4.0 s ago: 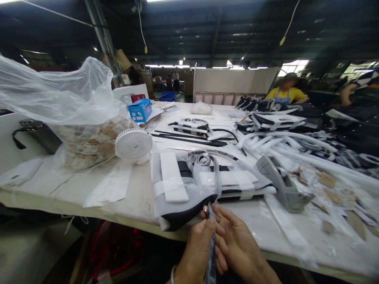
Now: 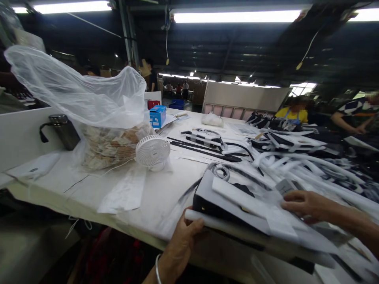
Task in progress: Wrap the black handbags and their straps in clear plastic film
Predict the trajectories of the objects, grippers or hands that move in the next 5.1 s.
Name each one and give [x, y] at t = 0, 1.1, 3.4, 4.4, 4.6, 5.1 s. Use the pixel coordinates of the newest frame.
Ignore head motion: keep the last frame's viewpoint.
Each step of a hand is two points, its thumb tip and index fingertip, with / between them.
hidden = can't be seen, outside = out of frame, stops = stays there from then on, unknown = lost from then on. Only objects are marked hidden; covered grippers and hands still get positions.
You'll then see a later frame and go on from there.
black handbag with white foam padding: [255, 217] [252, 217] [236, 212] [255, 194] [252, 191] [242, 190]
left hand: [202, 219]/[202, 209] [215, 202]/[212, 199] [204, 180]/[203, 180] [238, 162]/[236, 165] [233, 168]/[234, 170] [191, 187]/[193, 178]
right hand: [283, 198]/[284, 202] [225, 211]/[220, 191] [235, 238]/[222, 233] [229, 199]/[217, 188] [223, 195]/[215, 185] [224, 196]/[213, 186]

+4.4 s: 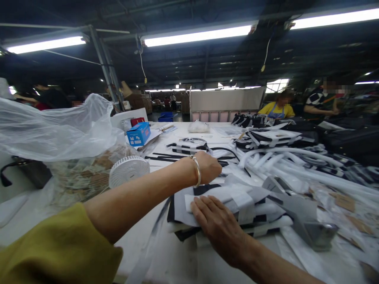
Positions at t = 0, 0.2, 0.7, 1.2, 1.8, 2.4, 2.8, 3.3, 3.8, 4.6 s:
black handbag with white foam padding: [228, 205] [226, 203] [219, 202] [217, 202] [219, 200] [217, 201] [217, 200] [218, 201] [220, 199] [216, 201]
left hand: [209, 172]/[209, 176] [201, 181]/[205, 183] [166, 210]/[169, 198] [171, 205]/[176, 204] [181, 190]/[184, 194] [192, 211]/[195, 213] [191, 220]/[199, 222] [191, 214]/[194, 204] [195, 221]/[191, 198] [190, 221]/[198, 216]
right hand: [204, 217]/[191, 205] [200, 212]/[191, 202] [202, 212]/[190, 203] [203, 210]/[191, 201] [202, 208]/[191, 199] [203, 212]/[196, 208] [206, 217]/[194, 199] [205, 219]/[194, 204] [204, 219]/[196, 210] [205, 219]/[198, 221]

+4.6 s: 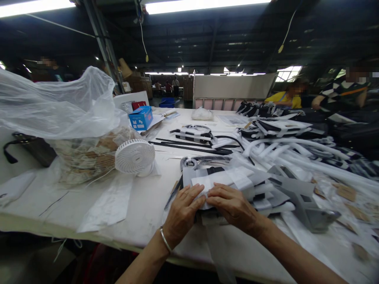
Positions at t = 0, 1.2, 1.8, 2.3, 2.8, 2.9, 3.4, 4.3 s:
black handbag with white foam padding: [225, 185] [224, 186] [219, 183] [215, 182] [216, 181] [216, 181] [210, 180] [211, 182]
wide translucent wrapping strip: [219, 245] [223, 243] [202, 185] [206, 195] [207, 212] [203, 204] [201, 188] [202, 186]
left hand: [198, 203]/[206, 198] [201, 204]/[211, 199] [205, 198]/[201, 204] [197, 193]/[197, 204] [202, 203]/[200, 203] [199, 202]/[201, 204] [202, 202]/[201, 205] [205, 203]/[203, 201]
right hand: [214, 201]/[206, 203] [227, 219]/[216, 223] [206, 188]/[210, 195] [212, 190]/[208, 195] [217, 206]/[204, 211] [210, 202]/[203, 207] [198, 177]/[199, 179] [199, 169]/[203, 174]

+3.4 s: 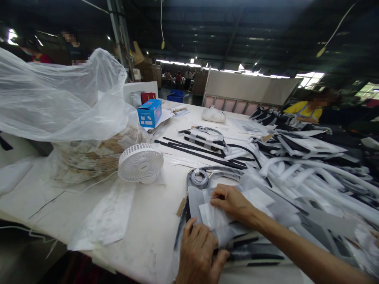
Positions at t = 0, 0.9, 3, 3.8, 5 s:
black handbag with white foam padding: [231, 213] [228, 210] [240, 218] [225, 213] [234, 211]
wide translucent wrapping strip: [218, 219] [216, 212] [221, 220] [213, 212] [220, 220]
left hand: [223, 247]/[219, 247] [221, 239]/[220, 238] [223, 238]/[227, 229] [225, 237]/[221, 224] [188, 212]/[192, 212]
right hand: [214, 202]/[214, 205] [212, 187]/[217, 194] outside [210, 200]/[203, 187] [275, 193]/[281, 206]

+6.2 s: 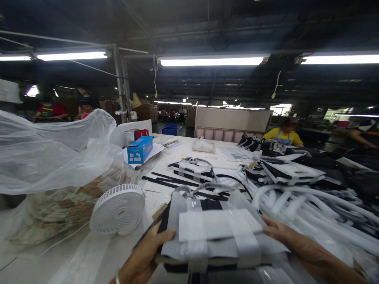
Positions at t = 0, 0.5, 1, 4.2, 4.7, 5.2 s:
black handbag with white foam padding: [216, 233] [200, 150] [196, 165] stops
wide translucent wrapping strip: [197, 238] [187, 147] hidden hidden hidden hidden
left hand: [178, 226]/[177, 208] [177, 140]/[178, 143] [175, 162]/[176, 164] unknown
right hand: [264, 223]/[252, 213] [219, 153]/[218, 152] [222, 164]/[222, 168] unknown

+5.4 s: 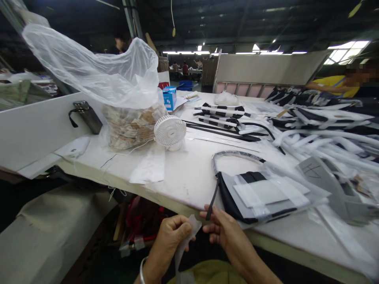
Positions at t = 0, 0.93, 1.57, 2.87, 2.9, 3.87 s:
black handbag with white foam padding: [265, 195] [264, 191] [265, 191] [260, 191] stops
clear plastic strap sleeve: [185, 245] [187, 230] [188, 230] [194, 207] [194, 207] [208, 173]
left hand: [192, 222]/[191, 233] [192, 213]/[198, 226] [192, 213]/[198, 224] unknown
right hand: [212, 206]/[206, 207] [210, 196]/[205, 199] [211, 196]/[206, 199] [240, 213]/[231, 208] [238, 205]/[229, 201] [214, 173]/[212, 175]

